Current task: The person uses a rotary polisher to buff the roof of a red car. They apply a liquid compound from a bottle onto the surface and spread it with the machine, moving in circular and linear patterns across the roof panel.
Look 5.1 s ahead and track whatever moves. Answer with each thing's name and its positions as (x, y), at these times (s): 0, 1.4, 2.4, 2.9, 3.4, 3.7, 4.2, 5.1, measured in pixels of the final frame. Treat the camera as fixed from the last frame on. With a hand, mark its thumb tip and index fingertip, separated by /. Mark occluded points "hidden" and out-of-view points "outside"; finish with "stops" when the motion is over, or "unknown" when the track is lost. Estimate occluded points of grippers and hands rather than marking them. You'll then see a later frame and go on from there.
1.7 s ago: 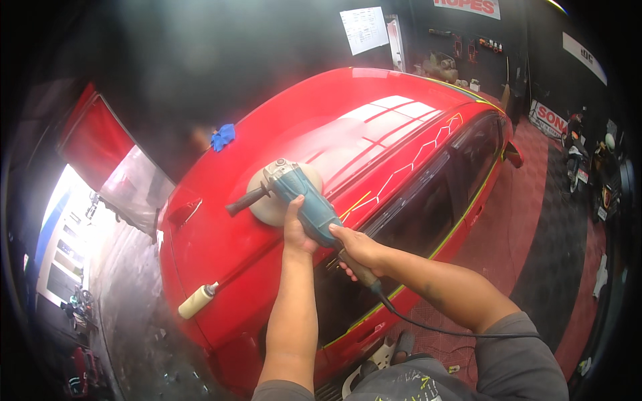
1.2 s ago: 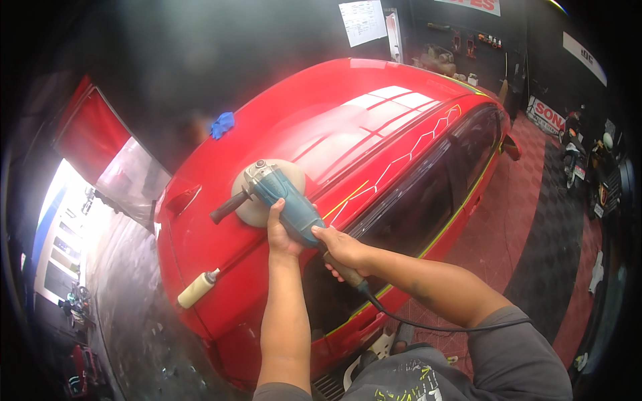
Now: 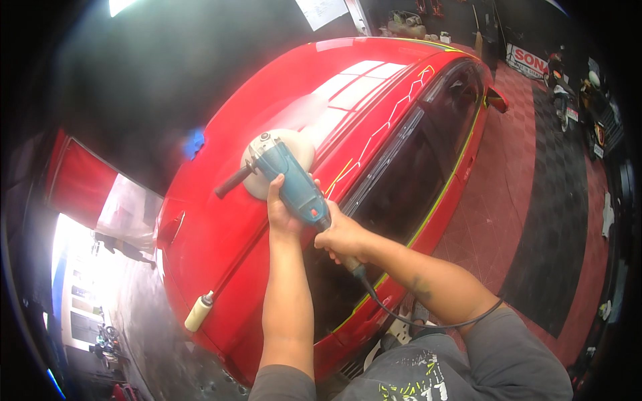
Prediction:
teal rotary polisher: (284, 175) (272, 182) (265, 187) (264, 183) (324, 122) (306, 134) (265, 176) (287, 128)
left hand: (277, 175)/(302, 170) (261, 181)/(288, 173) (257, 188)/(278, 178) (251, 180)/(265, 169) (326, 113)/(333, 110) (311, 122)/(319, 121) (269, 168)/(275, 161) (211, 305)/(208, 313)
right hand: (317, 244)/(323, 204) (306, 249)/(311, 208) (303, 237)/(302, 205) (310, 203)/(302, 176) (376, 146)/(376, 117) (363, 151)/(359, 126) (325, 183)/(318, 156) (332, 132)/(337, 112)

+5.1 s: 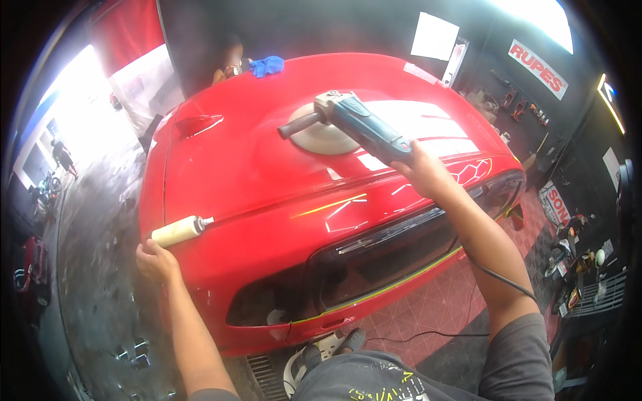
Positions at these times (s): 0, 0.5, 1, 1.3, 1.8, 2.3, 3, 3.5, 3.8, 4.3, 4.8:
teal rotary polisher: (353, 122) (407, 102) (357, 88) (335, 87) (294, 97) (321, 87) (403, 95) (335, 92) (315, 97) (317, 106) (413, 98)
right hand: (395, 163)/(413, 146) (430, 136)/(450, 130) (388, 116)/(405, 109) (370, 113)/(384, 105) (333, 124)/(344, 112) (350, 114)/(363, 104) (424, 124)/(442, 119) (372, 121)/(388, 106) (368, 130)/(371, 114) (377, 137)/(367, 110) (442, 137)/(447, 115)

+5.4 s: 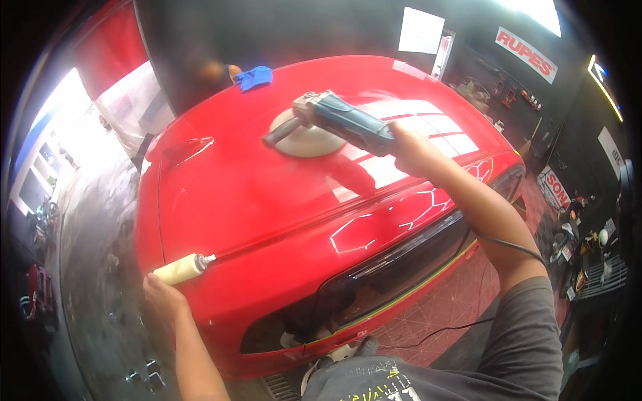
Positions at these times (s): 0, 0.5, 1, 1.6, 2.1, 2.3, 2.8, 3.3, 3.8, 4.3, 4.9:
teal rotary polisher: (335, 120) (305, 129) (400, 124) (296, 153) (399, 117) (401, 114) (358, 117) (300, 139) (372, 133) (414, 121) (392, 119)
right hand: (401, 153)/(391, 133) (380, 157)/(366, 134) (451, 172)/(450, 145) (378, 180)/(364, 152) (438, 163)/(439, 140) (422, 160)/(429, 138) (356, 164)/(368, 146) (301, 208)/(329, 160) (382, 189)/(396, 154) (440, 163)/(446, 127) (442, 166)/(428, 126)

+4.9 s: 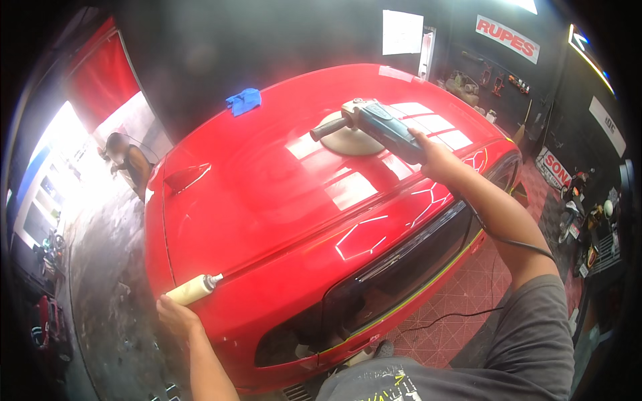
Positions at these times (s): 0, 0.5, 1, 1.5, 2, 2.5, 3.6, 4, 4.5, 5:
teal rotary polisher: (375, 127) (355, 133) (312, 154) (355, 130) (394, 122) (379, 124) (386, 129) (407, 128) (315, 155) (330, 157)
right hand: (429, 166)/(411, 129) (415, 170)/(394, 132) (386, 189)/(358, 154) (414, 168)/(391, 131) (439, 160)/(426, 124) (428, 165)/(414, 126) (436, 167)/(421, 130) (446, 168)/(437, 131) (384, 185)/(356, 150) (398, 186)/(372, 152)

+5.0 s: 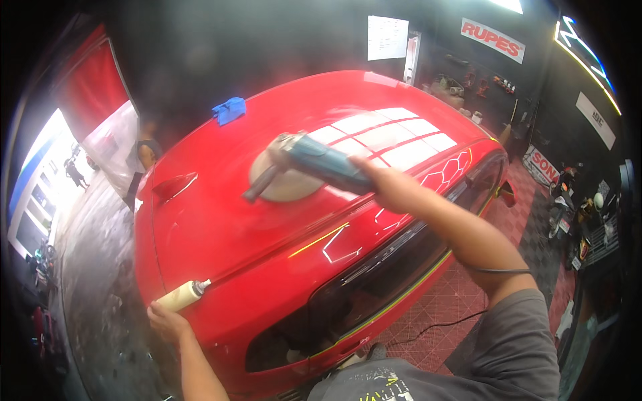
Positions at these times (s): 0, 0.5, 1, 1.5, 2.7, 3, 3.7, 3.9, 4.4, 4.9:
teal rotary polisher: (312, 162) (386, 131) (308, 159) (316, 169) (296, 197) (323, 174) (373, 142) (330, 159) (274, 192) (387, 144)
right hand: (380, 189)/(353, 156) (428, 172)/(418, 136) (372, 190)/(345, 156) (390, 199)/(363, 167) (374, 229)/(343, 194) (396, 210)/(371, 176) (424, 178)/(407, 140) (397, 195)/(374, 158) (352, 217)/(318, 186) (439, 186)/(425, 147)

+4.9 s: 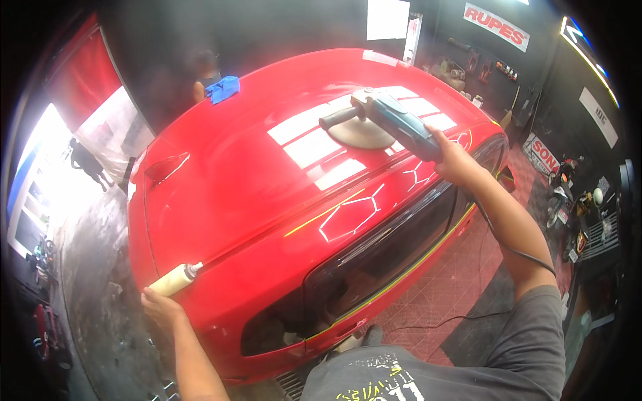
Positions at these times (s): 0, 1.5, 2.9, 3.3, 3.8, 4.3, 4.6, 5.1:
teal rotary polisher: (386, 120) (306, 146) (408, 103) (360, 105) (269, 137) (377, 94) (386, 88) (349, 98)
right hand: (440, 165)/(426, 125) (383, 188)/(355, 146) (444, 145)/(436, 108) (413, 143)/(395, 107) (336, 161)/(305, 129) (418, 129)/(404, 94) (420, 123)/(410, 90) (401, 133)/(380, 98)

